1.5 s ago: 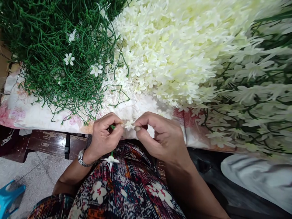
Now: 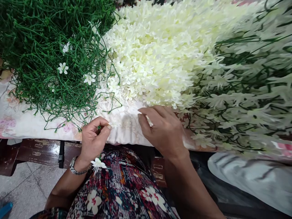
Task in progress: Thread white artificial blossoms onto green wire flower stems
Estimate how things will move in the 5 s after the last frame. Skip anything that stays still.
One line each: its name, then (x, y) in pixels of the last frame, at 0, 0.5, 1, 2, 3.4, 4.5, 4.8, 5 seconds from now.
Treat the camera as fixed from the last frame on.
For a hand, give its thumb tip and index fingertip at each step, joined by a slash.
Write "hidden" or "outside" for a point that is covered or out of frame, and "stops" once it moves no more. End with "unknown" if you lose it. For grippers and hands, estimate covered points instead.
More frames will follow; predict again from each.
green wire stem with white blossom: (99, 155) (100, 155) (104, 161) (104, 160) (115, 166) (113, 163) (112, 160) (112, 159)
small white blossom: (114, 123) (115, 125) (123, 129) (128, 127) (133, 136) (134, 136) (133, 137) (132, 137)
thin white flower stamen: (149, 121) (135, 116) (129, 130) (136, 128) (139, 134) (139, 134) (138, 135) (137, 135)
left hand: (108, 126)/(111, 129) (111, 127)/(111, 130) (123, 132)/(119, 139) (121, 130)/(124, 129) (128, 134)/(130, 134) (125, 134)/(129, 135) stops
right hand: (142, 116)/(139, 114) (134, 120)/(134, 121) (128, 130)/(127, 129) (131, 129)/(131, 129) (136, 136)/(135, 135) (137, 136)/(134, 134) (137, 136)/(134, 136) (136, 137)/(132, 136)

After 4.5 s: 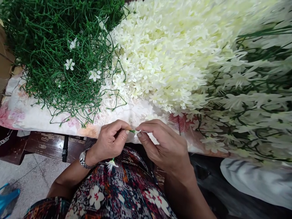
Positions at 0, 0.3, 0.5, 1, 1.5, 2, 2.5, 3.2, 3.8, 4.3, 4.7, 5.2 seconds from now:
green wire stem with white blossom: (113, 158) (113, 156) (113, 155) (113, 154) (110, 155) (109, 153) (109, 152) (112, 153) (110, 153) (115, 154) (125, 154) (116, 146)
small white blossom: (136, 133) (135, 134) (134, 135) (132, 134) (132, 132) (132, 132) (131, 130) (134, 129) (131, 129) (134, 127) (138, 125) (138, 120)
thin white flower stamen: (142, 131) (140, 132) (139, 133) (135, 132) (138, 132) (139, 134) (136, 132) (138, 132) (137, 129) (141, 127) (144, 126) (146, 120)
left hand: (127, 131)/(132, 132) (128, 131)/(132, 133) (128, 130)/(132, 133) (127, 130)/(131, 134) (126, 130)/(130, 133) (125, 129)/(128, 132) (126, 128)/(127, 130) (126, 128)/(130, 131) (123, 127)/(128, 131) (128, 125)/(132, 130) (133, 124)/(137, 129) (135, 117)/(135, 123)
right hand: (140, 133)/(136, 131) (140, 134)/(136, 133) (139, 135)/(134, 133) (135, 133)/(132, 133) (134, 134)/(132, 130) (141, 135)/(135, 129) (137, 134)/(135, 133) (138, 133)/(133, 132) (138, 128)/(133, 131) (142, 128)/(137, 130) (146, 126)/(142, 128) (148, 123)/(144, 120)

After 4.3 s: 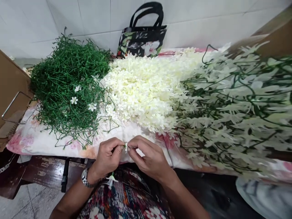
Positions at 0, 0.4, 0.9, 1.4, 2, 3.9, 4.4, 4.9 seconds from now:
green wire stem with white blossom: (112, 173) (120, 172) (113, 165) (108, 170) (114, 171) hidden hidden hidden
small white blossom: (126, 147) (129, 146) (128, 141) (130, 146) (130, 145) hidden hidden hidden
thin white flower stamen: (131, 147) (133, 146) (134, 141) (135, 146) hidden hidden hidden hidden
left hand: (122, 146)/(126, 150) (125, 145)/(129, 149) (126, 139)/(127, 144) (129, 144)/(127, 150) (126, 146)/(130, 152) (122, 144)/(126, 137) (118, 143)/(121, 140) (110, 140)/(114, 137)
right hand: (132, 148)/(128, 150) (135, 146)/(131, 148) (136, 144)/(132, 141) (137, 147)/(134, 147) (135, 148)/(131, 148) unknown

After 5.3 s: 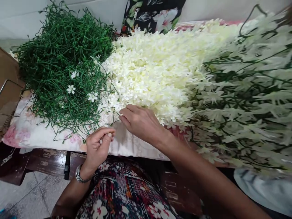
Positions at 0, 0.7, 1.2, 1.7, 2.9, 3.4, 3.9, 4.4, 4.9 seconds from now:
forked green wire stem: (120, 116) (136, 120) (124, 137) (115, 138) (135, 139) (142, 128) (136, 141) (132, 143) (130, 144)
small white blossom: hidden hidden hidden hidden (148, 134) (151, 130) (154, 142) (151, 142) (151, 144)
thin white flower stamen: hidden hidden hidden hidden (170, 128) (180, 138) (165, 143) (160, 146) (155, 149)
left hand: (111, 134)/(116, 131) (112, 135)/(114, 126) (133, 139)/(139, 131) (122, 136)/(126, 138) (138, 138)/(143, 136) (141, 128)/(145, 132) (148, 141)/(148, 145) (146, 145)/(147, 148) (147, 146)/(147, 147)
right hand: (124, 115)/(125, 117) (141, 120)/(140, 122) (131, 140)/(129, 142) (162, 135)/(157, 135) (170, 133)/(168, 128) (177, 140)/(179, 141) (159, 144)/(163, 144) (153, 145)/(157, 145) (150, 149)/(154, 147)

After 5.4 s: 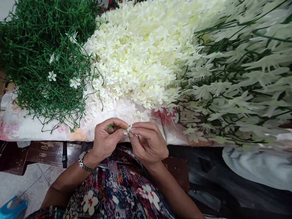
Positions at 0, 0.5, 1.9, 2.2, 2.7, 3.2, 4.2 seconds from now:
forked green wire stem: (111, 127) (109, 129) (119, 136) (119, 138) (114, 136) (114, 136) (117, 140)
small white blossom: (129, 130) (124, 132) (127, 134) (128, 135) (129, 139) (128, 138) (126, 141)
left hand: (129, 130)/(127, 129) (123, 129)/(124, 131) (115, 138)/(125, 132) (117, 138)/(127, 135) (120, 135)/(125, 136) (121, 135)/(126, 138) (119, 138)/(128, 140)
right hand: (130, 134)/(130, 132) (127, 134)/(124, 128) (131, 136)/(128, 135) (131, 137)/(130, 137) (131, 141)/(130, 139) (132, 139)/(131, 138) (131, 142)/(127, 141)

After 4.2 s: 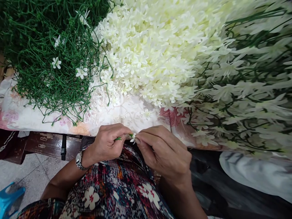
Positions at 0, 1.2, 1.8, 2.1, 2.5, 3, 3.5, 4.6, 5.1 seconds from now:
forked green wire stem: (123, 137) (120, 130) (120, 135) (119, 133) (117, 129) (111, 129) (112, 130) (109, 127) (103, 124)
small white blossom: (133, 139) (133, 132) (131, 133) (128, 132) (126, 128) (124, 127) (125, 128) (120, 124) (118, 124)
thin white flower stamen: hidden (138, 131) hidden hidden hidden hidden hidden hidden (122, 125)
left hand: (125, 135)/(135, 137) (129, 131)/(132, 135) (124, 132)/(130, 136) (122, 131)/(129, 133) (122, 128)/(127, 131) (119, 127)/(124, 127) (118, 127)/(124, 127) (116, 125)/(119, 128) (116, 123)/(117, 127)
right hand: (138, 140)/(135, 139) (135, 135)/(139, 131) (133, 135)/(133, 135) (131, 132)/(130, 132) (129, 129)/(128, 128) (129, 130)/(127, 128) (130, 128)/(127, 129) (122, 126)/(120, 126) (125, 128)/(121, 124)

